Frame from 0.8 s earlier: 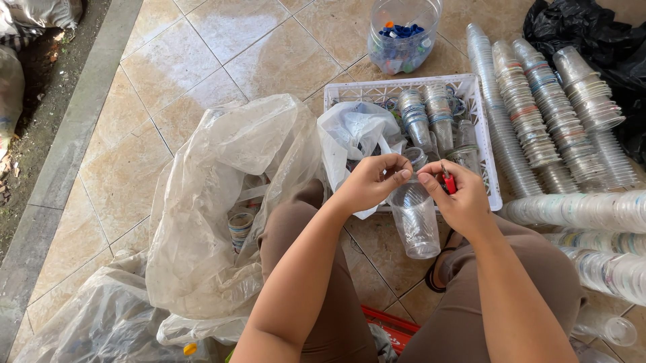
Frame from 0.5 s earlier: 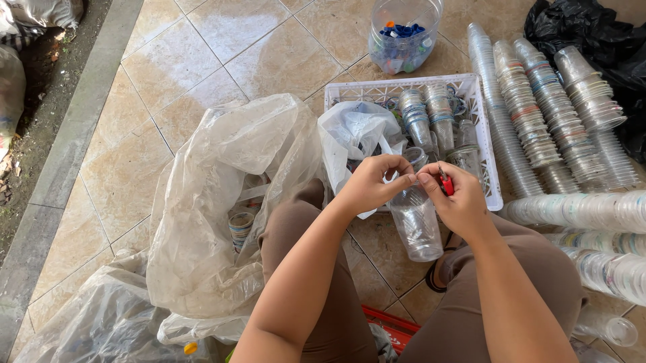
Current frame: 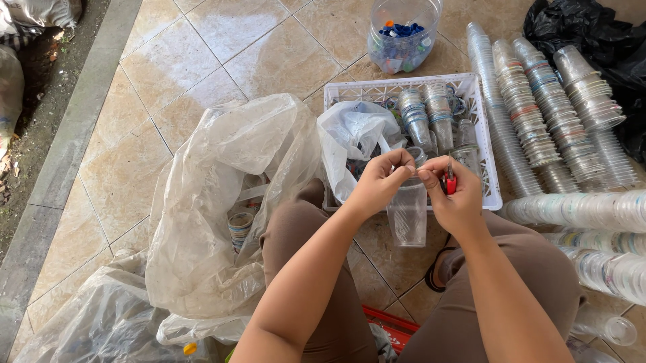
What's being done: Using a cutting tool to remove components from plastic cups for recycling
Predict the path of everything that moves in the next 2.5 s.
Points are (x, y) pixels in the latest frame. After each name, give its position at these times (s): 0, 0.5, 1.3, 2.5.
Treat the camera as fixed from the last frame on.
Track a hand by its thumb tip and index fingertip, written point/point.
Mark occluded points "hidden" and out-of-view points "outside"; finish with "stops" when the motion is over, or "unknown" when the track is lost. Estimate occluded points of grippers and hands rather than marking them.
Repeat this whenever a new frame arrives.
clear plastic cup: (408, 212) (420, 207) (388, 194) (382, 195)
left hand: (411, 167)/(413, 178) (423, 164)/(422, 167) (394, 154)/(395, 157) (398, 162)/(399, 163)
right hand: (422, 172)/(421, 177) (440, 160)/(437, 166) (426, 183)/(442, 158) (419, 183)/(413, 164)

